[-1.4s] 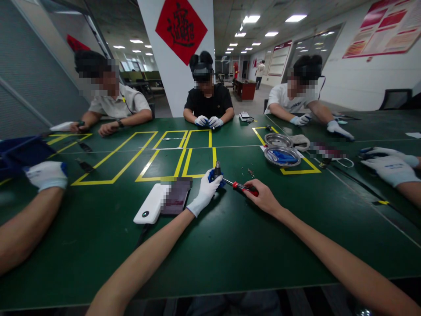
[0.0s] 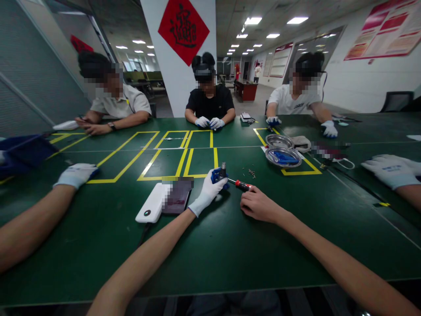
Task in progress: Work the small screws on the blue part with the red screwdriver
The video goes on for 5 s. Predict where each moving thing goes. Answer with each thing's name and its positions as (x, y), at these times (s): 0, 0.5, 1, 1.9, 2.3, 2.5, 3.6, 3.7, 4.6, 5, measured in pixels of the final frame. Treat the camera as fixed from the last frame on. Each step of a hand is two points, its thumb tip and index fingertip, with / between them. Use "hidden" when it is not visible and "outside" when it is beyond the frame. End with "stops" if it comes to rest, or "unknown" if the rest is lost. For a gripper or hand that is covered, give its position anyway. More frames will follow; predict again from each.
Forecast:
small dark part with metal tip: (221, 173) (230, 178) stops
left hand: (227, 179)/(222, 171) (236, 185)/(233, 176) (234, 184)/(232, 176) (233, 182)/(231, 175) (232, 182)/(232, 176) (232, 182)/(232, 177) (233, 184)/(232, 177) stops
right hand: (243, 208)/(241, 208) (238, 181)/(237, 180) (236, 178)/(235, 177) (236, 179)/(234, 176) (236, 179)/(234, 179) stops

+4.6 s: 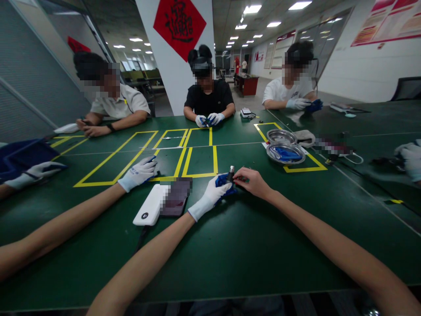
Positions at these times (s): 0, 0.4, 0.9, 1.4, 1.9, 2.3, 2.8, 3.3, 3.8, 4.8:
red-handled screwdriver: hidden hidden hidden hidden hidden hidden hidden (241, 181) (254, 161) (252, 158)
small dark part with metal tip: (229, 176) (229, 177) (230, 177) (229, 178) (229, 177) (229, 176) (227, 175) (217, 173) (212, 171) (218, 173)
left hand: (232, 184)/(230, 177) (232, 185)/(231, 177) (233, 186)/(231, 177) (233, 186)/(231, 177) (233, 185)/(231, 177) (233, 184)/(231, 176) (231, 182)/(230, 176) (224, 177)/(221, 170) (218, 175)/(214, 167) (221, 179)/(219, 167)
right hand: (236, 182)/(234, 180) (236, 181)/(234, 180) (237, 183)/(235, 181) (236, 182)/(235, 181) (237, 182)/(235, 181) (237, 180)/(234, 181) (236, 182)/(230, 180) (245, 186)/(244, 177) (258, 161)/(257, 159) (254, 160)/(256, 150)

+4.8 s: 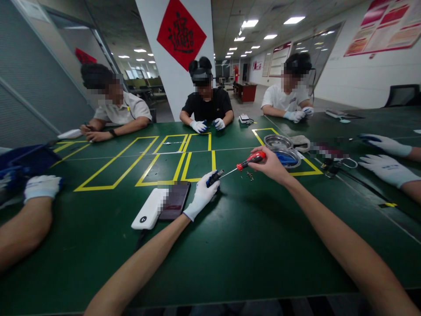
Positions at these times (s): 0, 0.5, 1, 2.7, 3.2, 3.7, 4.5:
red-handled screwdriver: (247, 162) (249, 161) (249, 162) (254, 188) (252, 187) (249, 185) (258, 178)
small dark part with metal tip: (215, 177) (215, 177) (214, 178) (111, 177) (100, 188) stops
small dark part with metal tip: hidden hidden hidden hidden hidden (161, 164) (229, 166)
left hand: (219, 182)/(217, 172) (219, 182)/(217, 173) (218, 181)/(217, 173) (123, 179)/(107, 179) (142, 184)/(132, 168) (162, 161)/(152, 155) (233, 167)/(233, 161)
right hand: (250, 164)/(252, 154) (252, 161)/(254, 152) (252, 163)/(255, 153) (257, 188)/(262, 184) (256, 187)/(261, 184) (254, 185)/(259, 184) (264, 178)/(268, 178)

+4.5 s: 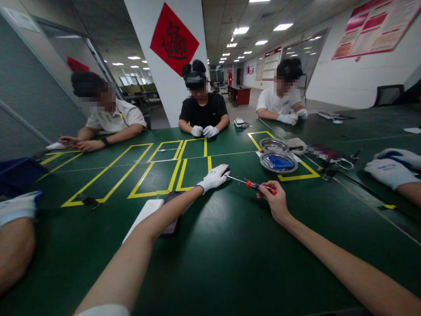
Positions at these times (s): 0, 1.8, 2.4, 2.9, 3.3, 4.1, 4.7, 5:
red-handled screwdriver: (255, 186) (206, 260) stops
small dark part with metal tip: (226, 173) (225, 221) (220, 204) (220, 202) (218, 195) (226, 189) stops
left hand: (229, 174)/(229, 167) (235, 222)/(234, 207) (229, 212)/(226, 202) (228, 213)/(225, 192) (227, 201)/(225, 194) (233, 198)/(231, 190) (232, 197)/(230, 183) (231, 196)/(229, 184)

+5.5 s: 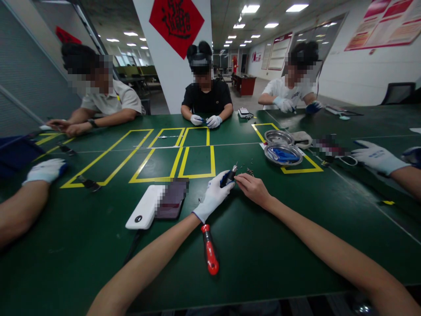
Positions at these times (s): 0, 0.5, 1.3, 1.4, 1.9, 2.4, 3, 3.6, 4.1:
small dark part with metal tip: (230, 176) (232, 176) (226, 176) (226, 175) (223, 172) (221, 171) (224, 170) stops
left hand: (233, 183)/(233, 172) (234, 184)/(234, 173) (232, 182)/(230, 173) (232, 181)/(230, 174) (230, 179)/(223, 169) (227, 177)/(223, 170) (229, 176)/(227, 171) stops
right hand: (239, 184)/(234, 180) (238, 181)/(237, 180) (238, 187)/(230, 181) (240, 183)/(234, 178) (242, 171)/(242, 170) (236, 170)/(238, 171) (233, 173)/(232, 172) (233, 174)/(231, 174) (232, 176)/(228, 172)

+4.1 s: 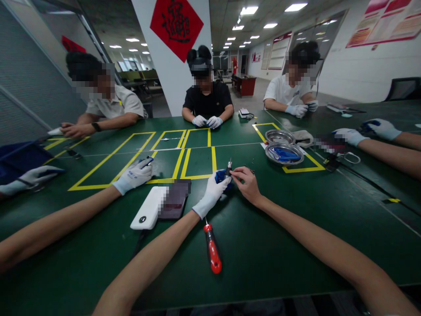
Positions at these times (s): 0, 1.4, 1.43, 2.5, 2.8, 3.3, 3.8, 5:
right hand: (233, 176)/(229, 173) (234, 177)/(230, 175) (234, 177)/(230, 175) (237, 170)/(238, 170) (238, 169)/(239, 170) (235, 175)/(237, 174) (234, 177)/(235, 177) (235, 183)/(233, 182)

